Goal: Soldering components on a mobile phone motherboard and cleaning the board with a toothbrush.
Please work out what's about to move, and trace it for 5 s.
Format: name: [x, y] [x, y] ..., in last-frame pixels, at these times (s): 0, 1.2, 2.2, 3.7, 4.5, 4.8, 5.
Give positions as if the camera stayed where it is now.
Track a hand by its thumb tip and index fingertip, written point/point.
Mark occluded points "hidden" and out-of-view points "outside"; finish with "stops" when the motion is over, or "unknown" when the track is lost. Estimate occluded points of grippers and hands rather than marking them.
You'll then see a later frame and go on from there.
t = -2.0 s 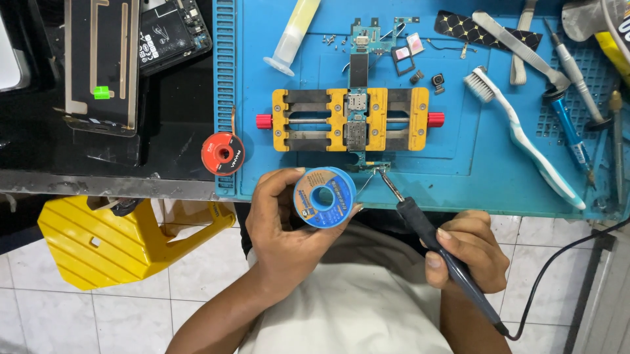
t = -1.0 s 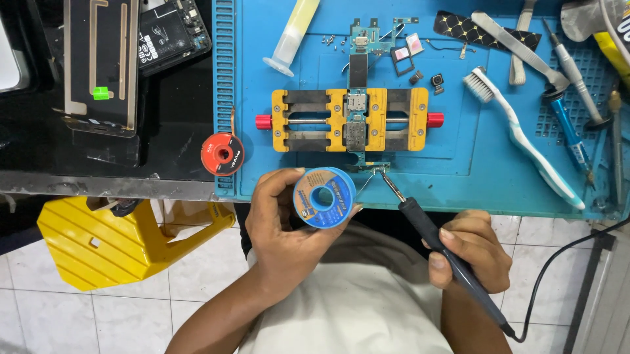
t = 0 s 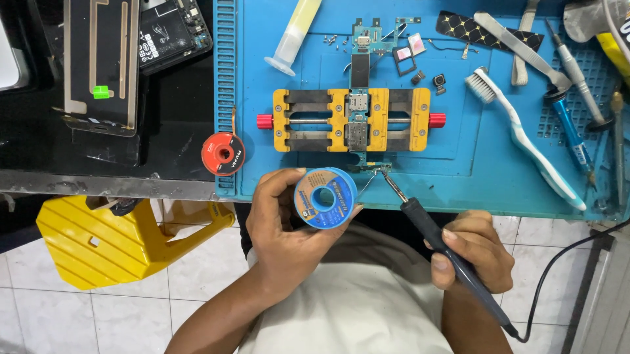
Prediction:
blue solder wire spool: [324, 198] [292, 205] [247, 214] [261, 218] stops
dark gray soldering iron: [451, 256] [484, 257] [455, 253] stops
left hand: [355, 211]/[299, 175] [323, 214]/[260, 180] [288, 223]/[211, 192] [296, 226]/[226, 196] stops
right hand: [439, 253]/[448, 237] [487, 269]/[492, 249] [444, 252]/[456, 234] stops

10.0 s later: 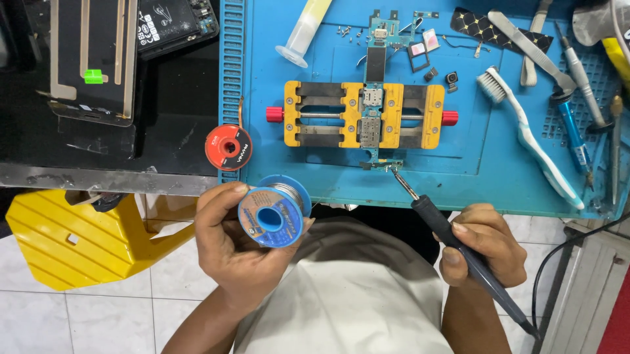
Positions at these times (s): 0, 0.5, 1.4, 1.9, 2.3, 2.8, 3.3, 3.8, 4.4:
blue solder wire spool: [273, 213] [274, 213] [273, 213] [273, 213] [272, 213] [272, 213] [273, 214] [274, 215] [268, 226]
dark gray soldering iron: [462, 251] [465, 251] [463, 250] [462, 250] [463, 250] [464, 251] [479, 257] [507, 284] [495, 271]
left hand: [307, 223]/[238, 190] [308, 222]/[239, 190] [307, 220]/[238, 189] [307, 221]/[238, 190] [306, 222]/[237, 190] [306, 222]/[237, 190] [306, 222]/[239, 192] [307, 222]/[237, 196] [302, 234]/[231, 208]
right hand: [451, 248]/[460, 230] [457, 249]/[464, 231] [454, 248]/[461, 230] [451, 248]/[459, 230] [454, 247]/[462, 230] [454, 249]/[462, 230] [474, 257]/[477, 235] [495, 289]/[517, 274] [480, 258]/[492, 246]

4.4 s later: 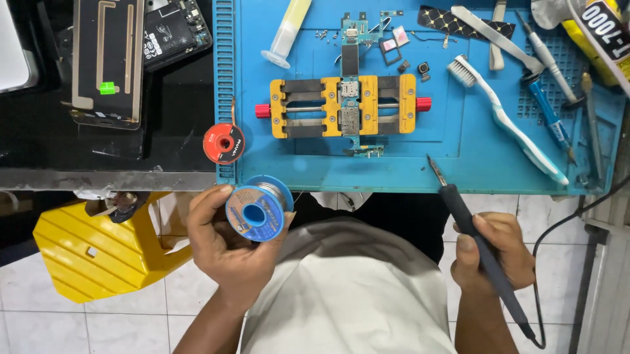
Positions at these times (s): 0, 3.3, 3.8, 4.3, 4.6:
blue solder wire spool: [258, 210] hidden [293, 188] [293, 181] [285, 186]

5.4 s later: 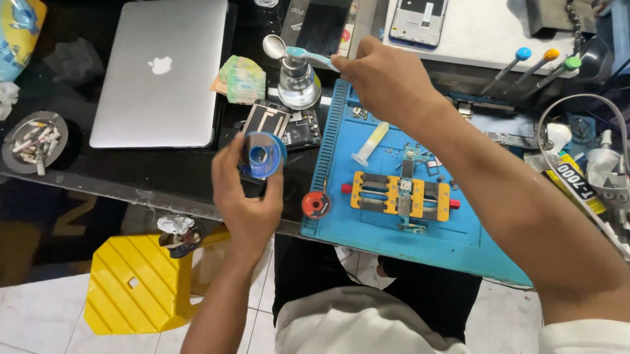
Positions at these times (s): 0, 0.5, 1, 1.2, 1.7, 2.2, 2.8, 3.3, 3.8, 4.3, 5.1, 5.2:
blue solder wire spool: [262, 154] outside [468, 35] stops
white and teal toothbrush: [338, 66] [333, 69] [343, 58] [335, 73] [336, 66] [335, 68] [482, 241] [475, 237] [472, 233] [480, 236] [478, 237] [465, 235]
left hand: [275, 162]/[240, 135] [490, 20]/outside unknown
right hand: [353, 74]/[336, 54] [361, 86]/[348, 81] [361, 76]/[342, 55] [356, 87]/[337, 66] [362, 83]/[333, 58] [359, 81]/[336, 59] [509, 247]/[489, 241] [505, 237]/[478, 234] [505, 235]/[478, 232] [511, 237]/[482, 234] [513, 239]/[483, 237] [500, 236]/[472, 233]

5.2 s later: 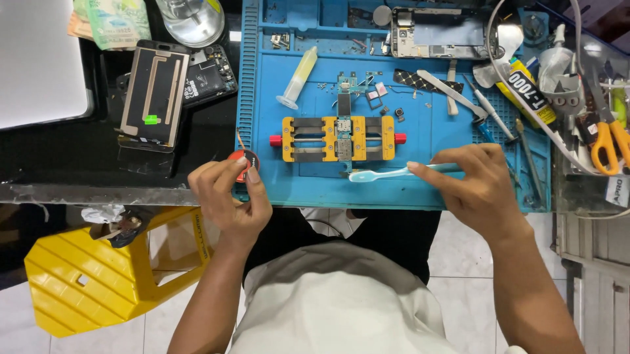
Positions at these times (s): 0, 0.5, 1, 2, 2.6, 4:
white and teal toothbrush: [409, 171] [442, 182] [423, 176] outside outside [410, 168]
left hand: [247, 169]/[243, 161] [315, 177]/[299, 139] [311, 160]/[297, 125] [220, 156]/[202, 143] [211, 155]/[197, 146] [216, 152]/[201, 140]
right hand: [448, 165]/[418, 166] [475, 185]/[449, 181] [460, 177]/[433, 176] outside outside [442, 167]/[418, 164]

